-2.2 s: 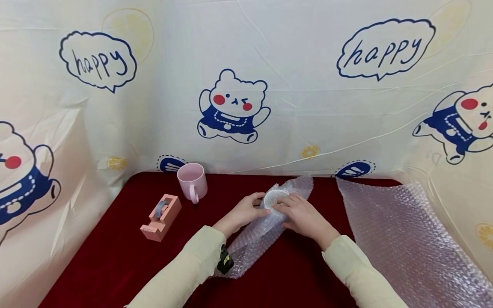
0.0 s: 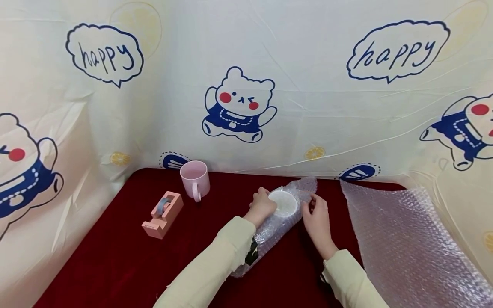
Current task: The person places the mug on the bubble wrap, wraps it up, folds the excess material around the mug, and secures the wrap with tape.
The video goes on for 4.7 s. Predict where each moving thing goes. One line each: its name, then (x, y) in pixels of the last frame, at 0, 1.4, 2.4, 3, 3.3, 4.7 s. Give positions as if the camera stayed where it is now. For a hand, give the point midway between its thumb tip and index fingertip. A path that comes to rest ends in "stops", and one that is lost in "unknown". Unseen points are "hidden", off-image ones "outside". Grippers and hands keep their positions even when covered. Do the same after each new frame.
left hand: (264, 201) (265, 194) (264, 197) (264, 197) (264, 197) (244, 239)
right hand: (300, 200) (297, 194) (286, 190) stops

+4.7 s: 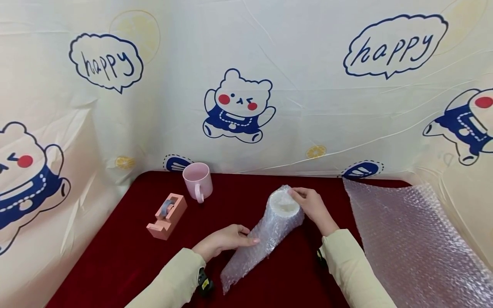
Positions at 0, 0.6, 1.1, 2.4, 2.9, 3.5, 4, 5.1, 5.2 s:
bubble wrap sheet: (269, 231) (270, 235) (272, 231) (280, 224) stops
left hand: (246, 239) (252, 242) (252, 226) (265, 224) (268, 214) (270, 209) (272, 207) (270, 197) (270, 197)

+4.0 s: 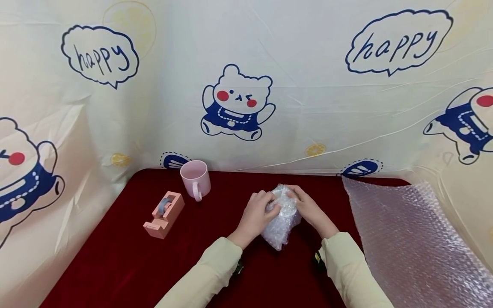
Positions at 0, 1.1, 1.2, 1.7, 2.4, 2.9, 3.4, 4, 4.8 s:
left hand: (271, 206) (269, 196) (269, 196) (268, 195) (251, 200) (153, 205) (148, 218) (151, 218) (145, 215)

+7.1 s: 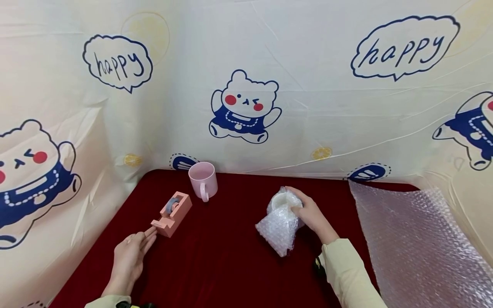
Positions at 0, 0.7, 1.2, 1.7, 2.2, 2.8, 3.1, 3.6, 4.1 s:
strip of clear tape: hidden hidden hidden hidden (154, 226) (154, 229) (153, 234) (187, 206) (273, 208)
left hand: (135, 237) (137, 236) (141, 231) (137, 237) (141, 233) (140, 236) (137, 237) (176, 215) (259, 215)

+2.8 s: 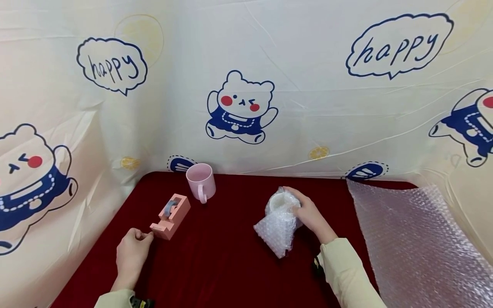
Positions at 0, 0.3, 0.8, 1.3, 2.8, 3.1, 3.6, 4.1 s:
bubble wrap sheet: (277, 225) (278, 225) (277, 226) (281, 225) (287, 224) stops
strip of clear tape: (152, 232) (151, 236) (184, 208) (271, 209) (286, 192) (287, 190) (290, 192) (292, 194)
left hand: (138, 238) (135, 240) (173, 217) (256, 216) (278, 209) stops
right hand: (282, 199) (282, 199) (283, 199) (283, 200) (286, 199) (288, 188) (288, 191) (294, 192)

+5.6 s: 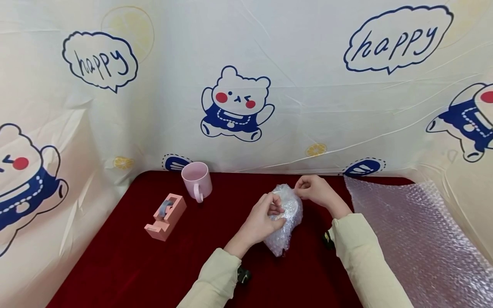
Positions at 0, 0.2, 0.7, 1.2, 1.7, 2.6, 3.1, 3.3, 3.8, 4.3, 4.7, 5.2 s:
strip of clear tape: (287, 193) (287, 194) (285, 203) (282, 208) (281, 211) (280, 213) (280, 213) (280, 213) hidden hidden hidden hidden
left hand: (276, 213) (275, 211) (273, 210) (273, 215) (268, 221) (266, 226) (263, 225) (259, 221) (261, 223) (259, 224) (258, 220) (258, 213)
right hand: (289, 192) (289, 191) (278, 202) (280, 200) (280, 201) (281, 202) (281, 201) (281, 201) (281, 200) (284, 202) (293, 206) (291, 215)

